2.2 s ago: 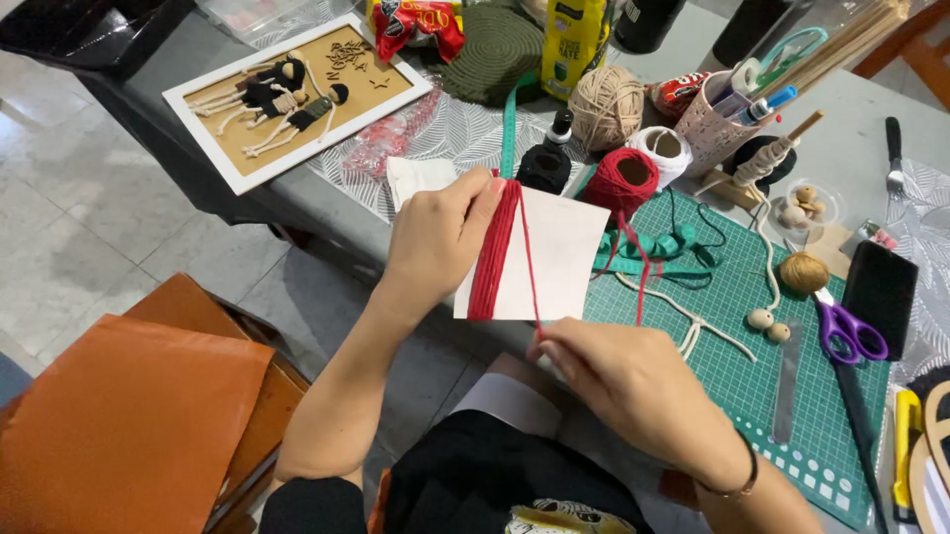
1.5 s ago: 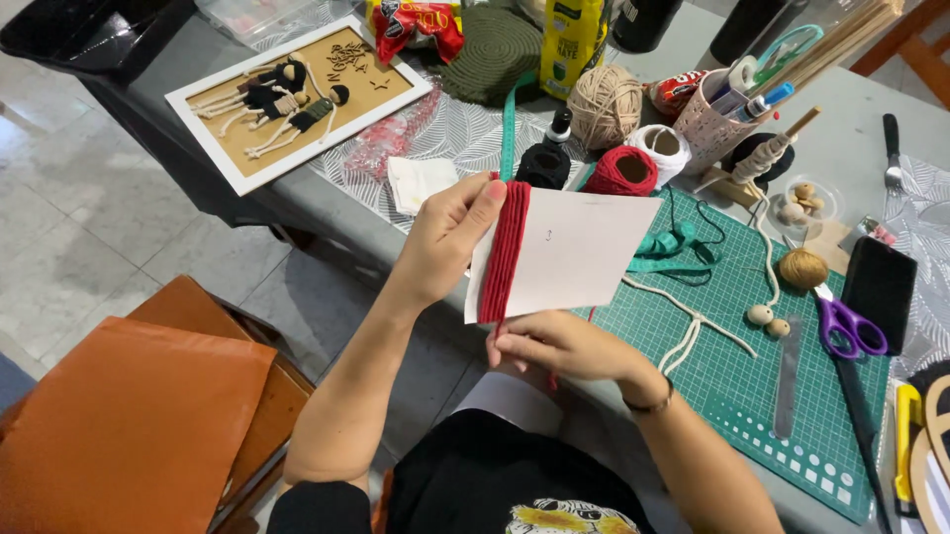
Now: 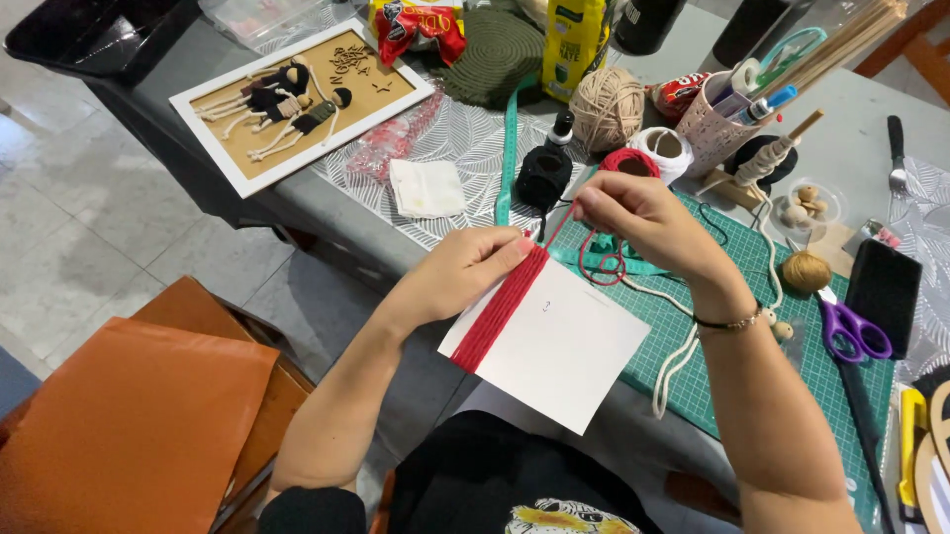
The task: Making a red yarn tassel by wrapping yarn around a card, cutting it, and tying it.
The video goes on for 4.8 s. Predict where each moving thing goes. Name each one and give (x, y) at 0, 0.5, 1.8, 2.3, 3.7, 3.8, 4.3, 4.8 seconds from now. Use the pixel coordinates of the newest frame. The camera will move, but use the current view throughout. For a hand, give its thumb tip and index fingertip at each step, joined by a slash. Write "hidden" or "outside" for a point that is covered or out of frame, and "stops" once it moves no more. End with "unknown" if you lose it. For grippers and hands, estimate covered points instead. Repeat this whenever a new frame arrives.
white card wrapped with red yarn: (546, 332) (532, 306) (553, 328) (539, 288) (609, 201) (621, 210) (635, 317) (597, 331)
left hand: (525, 241)/(511, 275) (520, 226)/(507, 258) (536, 240)/(515, 273) (518, 213)/(501, 246) (491, 167)/(511, 164) (506, 165)/(523, 171) (531, 213)/(554, 231) (499, 229)/(517, 247)
right hand: (578, 196)/(575, 220) (553, 292)/(556, 302) (572, 184)/(575, 217) (574, 225)/(572, 250) (556, 237)/(562, 231) (589, 204)/(585, 190) (637, 148)/(647, 148) (690, 86)/(663, 130)

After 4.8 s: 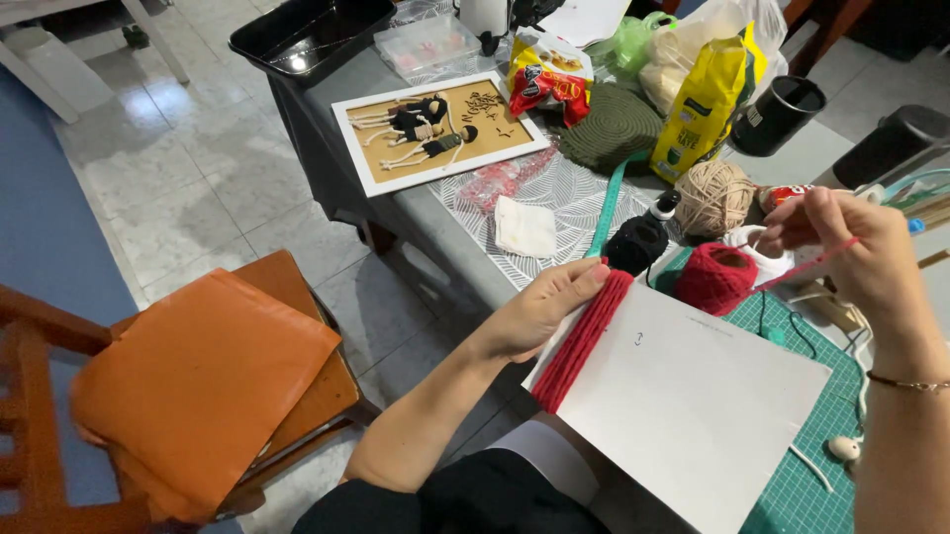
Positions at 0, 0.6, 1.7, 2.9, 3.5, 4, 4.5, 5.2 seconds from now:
white card wrapped with red yarn: (675, 389) (605, 324) (570, 333) (573, 333) (573, 337) (569, 306) (684, 371) (708, 379)
left hand: (604, 272)/(615, 292) (547, 227)/(559, 235) (521, 232)/(539, 243) (525, 234)/(541, 246) (527, 236)/(547, 247) (512, 204)/(529, 217) (619, 266)/(634, 282) (652, 289)/(634, 324)
right hand: (812, 190)/(773, 224) outside (687, 297)/(689, 312) outside unknown

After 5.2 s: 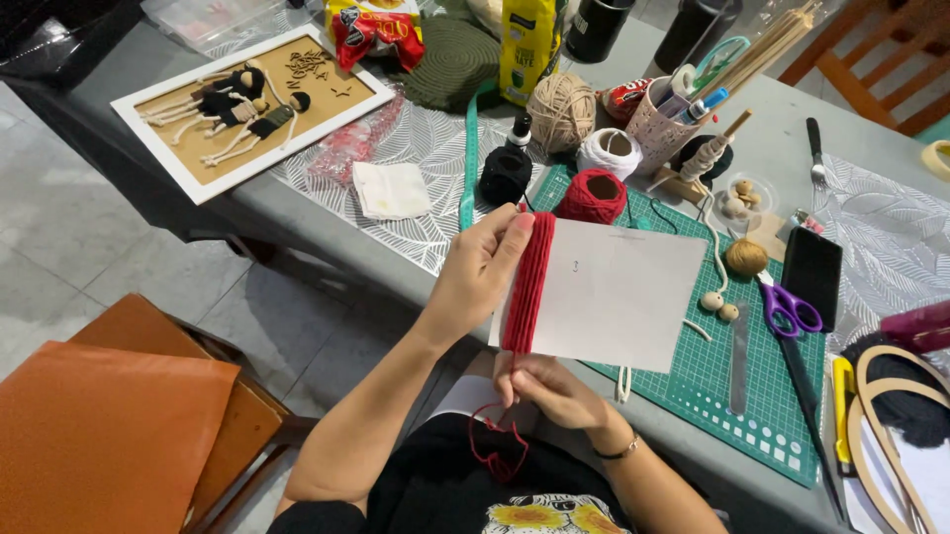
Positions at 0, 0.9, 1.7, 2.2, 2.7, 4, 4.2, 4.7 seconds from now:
white card wrapped with red yarn: (597, 292) (553, 316) (549, 288) (521, 250) (536, 321) (508, 236) (533, 270) (530, 307)
left hand: (525, 222)/(519, 261) (531, 246)/(510, 275) (515, 223)/(488, 253) (482, 192)/(463, 223) (506, 223)/(488, 263) (435, 168)/(436, 219) (450, 180)/(450, 228) (507, 226)/(492, 263)
right hand: (510, 373)/(498, 404) (576, 212)/(566, 241) (545, 342)/(532, 344) (473, 377)/(466, 389) (508, 260)/(486, 243) (434, 343)/(454, 363) (446, 312)/(455, 341) (559, 156)/(553, 188)

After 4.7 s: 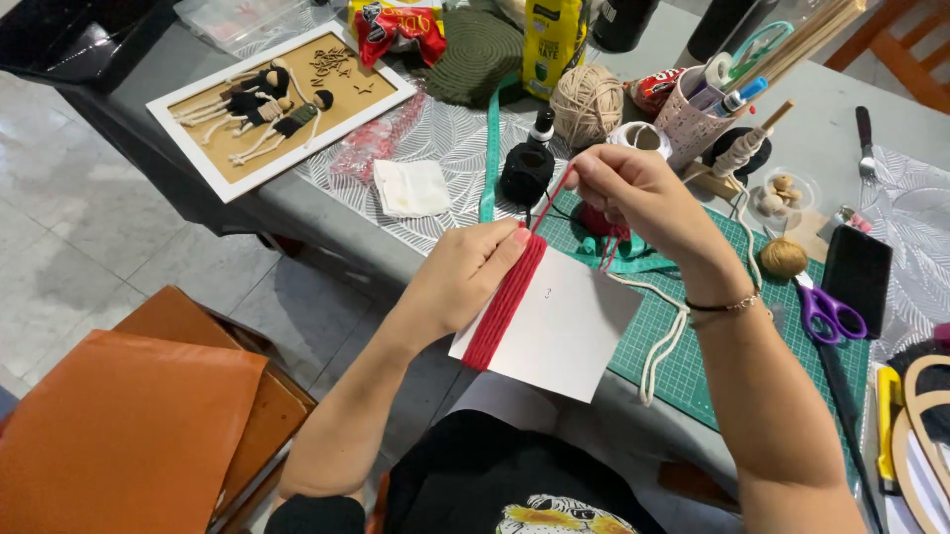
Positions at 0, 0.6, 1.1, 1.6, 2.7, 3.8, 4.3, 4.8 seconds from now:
white card wrapped with red yarn: (546, 314) (550, 249) (568, 246) (562, 305) (607, 179) (556, 272) (511, 307) (504, 318)
left hand: (523, 231)/(508, 268) (497, 180)/(488, 224) (492, 175)/(492, 223) (533, 219)/(520, 258) (514, 125)/(523, 162) (526, 175)/(525, 197) (473, 208)/(459, 236) (461, 219)/(443, 249)
right hand: (579, 157)/(573, 190) (522, 325)/(513, 341) (494, 337)/(486, 351) (575, 176)/(572, 204) (543, 265)/(555, 294) (576, 131)/(583, 129) (662, 125)/(663, 128) (710, 32)/outside

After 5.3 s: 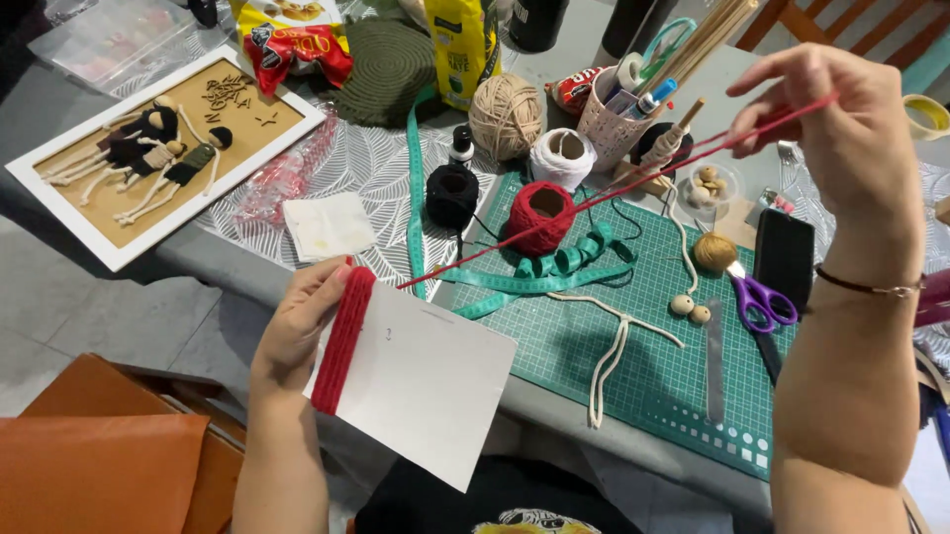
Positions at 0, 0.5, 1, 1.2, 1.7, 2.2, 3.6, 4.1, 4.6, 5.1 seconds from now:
white card wrapped with red yarn: (411, 375) (408, 379) (488, 392) (486, 379) (489, 351) (479, 278) (507, 330) (503, 325) (503, 323) (489, 294)
left hand: (350, 268)/(349, 301) (344, 286)/(355, 314) (437, 286)/(438, 320) (440, 285)/(436, 324) (451, 278)/(441, 316) (414, 230)/(407, 267) (449, 254)/(446, 293) (447, 249)/(439, 292) (448, 246)/(439, 288) (438, 232)/(433, 268)
right hand: (791, 64)/(738, 89) (639, 125)/(644, 66) (478, 264)/(440, 278) (476, 278)/(485, 311) (487, 199)/(491, 208) (471, 356)/(483, 352) (481, 217)/(485, 233) (486, 179)/(489, 199) (488, 167)/(497, 189) (500, 248)/(492, 240)

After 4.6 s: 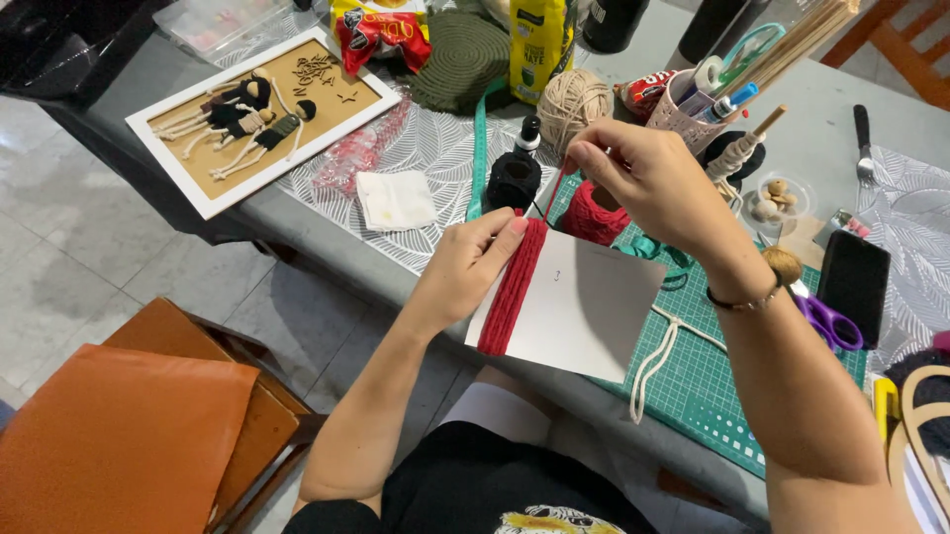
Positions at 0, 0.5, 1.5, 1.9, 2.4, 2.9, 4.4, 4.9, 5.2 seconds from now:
white card wrapped with red yarn: (566, 300) (553, 272) (563, 307) (549, 288) (544, 224) (522, 191) (541, 267) (546, 278) (552, 311)
left hand: (521, 219)/(507, 260) (512, 207)/(501, 242) (520, 224)/(510, 261) (508, 211)/(503, 242) (494, 177)/(481, 215) (471, 149)/(464, 186) (517, 200)/(505, 227) (523, 208)/(508, 238) (521, 240)/(507, 267)
right hand: (571, 147)/(575, 170) (577, 222)/(569, 215) (548, 218)/(545, 227) (555, 181)/(561, 200) (534, 255)/(536, 254) (503, 268)/(499, 271) (538, 181)/(532, 185) (546, 180)/(542, 182) (652, 208)/(645, 187)

